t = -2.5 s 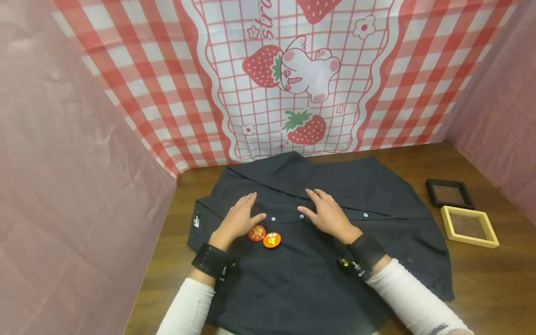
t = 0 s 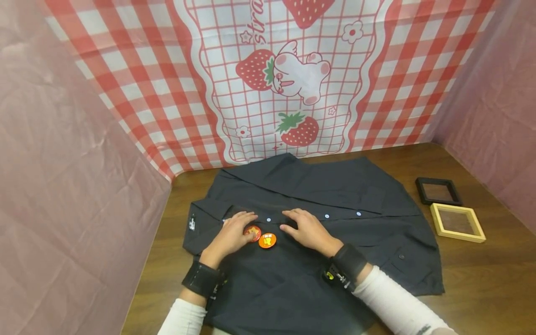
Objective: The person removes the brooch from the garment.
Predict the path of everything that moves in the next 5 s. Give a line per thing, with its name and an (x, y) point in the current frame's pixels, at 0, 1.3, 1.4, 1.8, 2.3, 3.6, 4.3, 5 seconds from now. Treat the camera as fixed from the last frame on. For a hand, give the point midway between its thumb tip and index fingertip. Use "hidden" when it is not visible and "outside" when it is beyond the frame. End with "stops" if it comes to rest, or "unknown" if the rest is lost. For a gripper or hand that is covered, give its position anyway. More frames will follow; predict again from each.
left hand: (262, 225) (266, 232) (265, 233) (266, 234) (267, 235) (271, 243) stops
right hand: (286, 219) (281, 226) (281, 227) (280, 229) (278, 233) (277, 244) (278, 248) (282, 247)

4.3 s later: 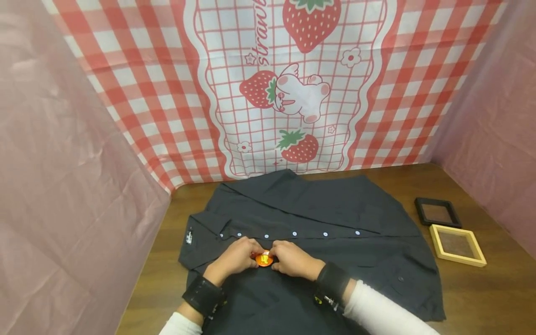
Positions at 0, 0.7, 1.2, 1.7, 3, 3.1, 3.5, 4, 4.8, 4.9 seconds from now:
round orange pin badge: (265, 260) (266, 260) (265, 259) (265, 258) (265, 256) (265, 255) (265, 255) (267, 253) (264, 249) (264, 249)
left hand: (268, 258) (268, 258) (268, 257) (268, 257) (268, 255) (268, 255) (268, 254) (268, 251) (266, 246) (265, 246)
right hand: (276, 263) (279, 262) (278, 262) (277, 261) (273, 259) (274, 259) (273, 258) (273, 256) (274, 251) (273, 251)

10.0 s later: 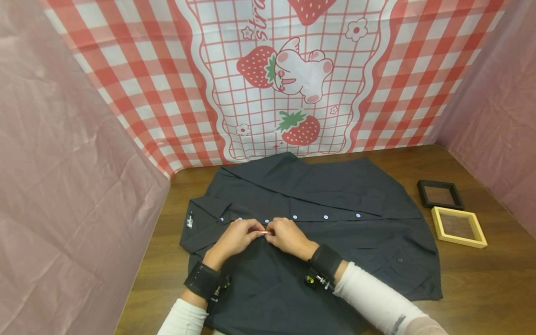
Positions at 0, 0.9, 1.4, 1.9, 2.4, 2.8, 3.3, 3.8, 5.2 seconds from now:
right hand: (273, 236) (273, 236) (273, 236) (271, 236) (276, 234) (274, 234) (274, 233) (275, 234) (280, 227)

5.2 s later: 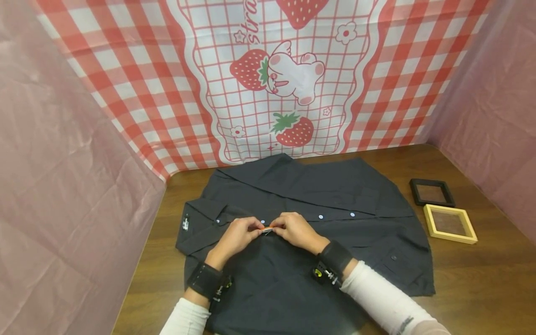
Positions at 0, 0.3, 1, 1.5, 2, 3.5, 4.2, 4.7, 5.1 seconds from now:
left hand: (268, 229) (268, 229) (267, 227) (267, 227) (268, 225) (266, 220) stops

